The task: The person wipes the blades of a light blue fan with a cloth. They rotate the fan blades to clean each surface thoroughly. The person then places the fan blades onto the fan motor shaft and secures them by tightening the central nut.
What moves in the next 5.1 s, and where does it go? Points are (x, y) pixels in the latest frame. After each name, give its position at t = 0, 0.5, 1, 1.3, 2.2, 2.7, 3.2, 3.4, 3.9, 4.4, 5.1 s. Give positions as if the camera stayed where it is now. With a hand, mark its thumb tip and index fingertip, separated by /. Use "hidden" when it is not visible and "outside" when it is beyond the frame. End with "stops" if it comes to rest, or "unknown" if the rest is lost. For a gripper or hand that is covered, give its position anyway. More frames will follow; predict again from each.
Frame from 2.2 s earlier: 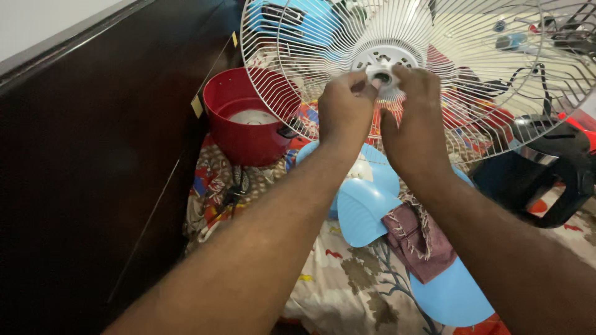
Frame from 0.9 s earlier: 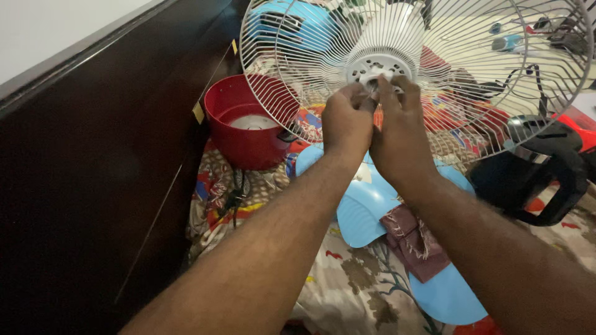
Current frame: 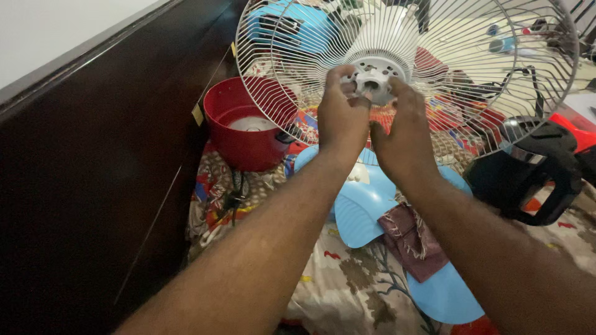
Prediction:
left hand: (365, 96)/(355, 75) (366, 98)/(353, 86) (362, 100)/(357, 89) (361, 97)/(350, 77) (365, 95)/(358, 100) (365, 97)/(350, 92) (362, 95)/(346, 91) (365, 99)/(349, 84) (359, 100)/(346, 91) (357, 104)/(359, 99) (381, 95)/(351, 78)
right hand: (375, 127)/(393, 80) (367, 135)/(375, 85) (361, 130)/(368, 85) (371, 133)/(392, 83) (364, 123)/(382, 79) (364, 127)/(388, 85) (365, 129)/(376, 79) (359, 134)/(386, 93) (365, 133)/(374, 80) (361, 130)/(358, 91) (369, 137)/(383, 90)

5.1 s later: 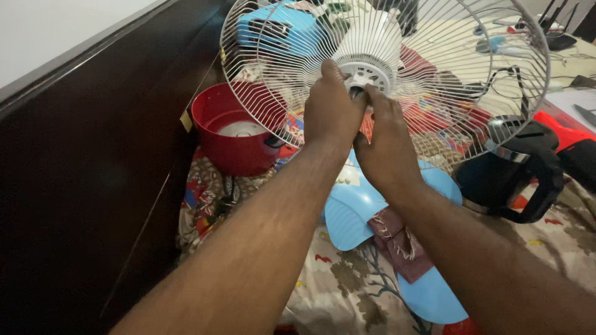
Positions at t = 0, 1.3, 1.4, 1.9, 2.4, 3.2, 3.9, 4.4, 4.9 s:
white wire fan guard: (377, 67) (377, 63) (375, 62) (381, 63) (377, 63) (372, 74) (376, 85) (376, 105) (387, 100)
white plastic locking nut: (358, 87) (368, 83) (368, 83) (358, 87) (357, 86) (355, 92) (364, 112) (351, 204) (356, 227)
table fan body with white motor: (371, 47) (357, 41) (356, 40) (365, 40) (361, 47) stops
left hand: (367, 90)/(337, 74) (377, 87)/(388, 97) (374, 87)/(385, 98) (354, 93)/(337, 85) (349, 105)/(340, 83) (339, 102)/(337, 98) (343, 109)/(329, 94) (367, 107)/(349, 99) (359, 97)/(357, 97)
right hand: (357, 134)/(369, 85) (393, 117)/(403, 64) (393, 116)/(401, 65) (382, 77)/(362, 93) (351, 89)/(370, 87) (353, 89)/(372, 89) (378, 94)/(375, 105) (358, 200)/(353, 192) (357, 228)/(364, 219)

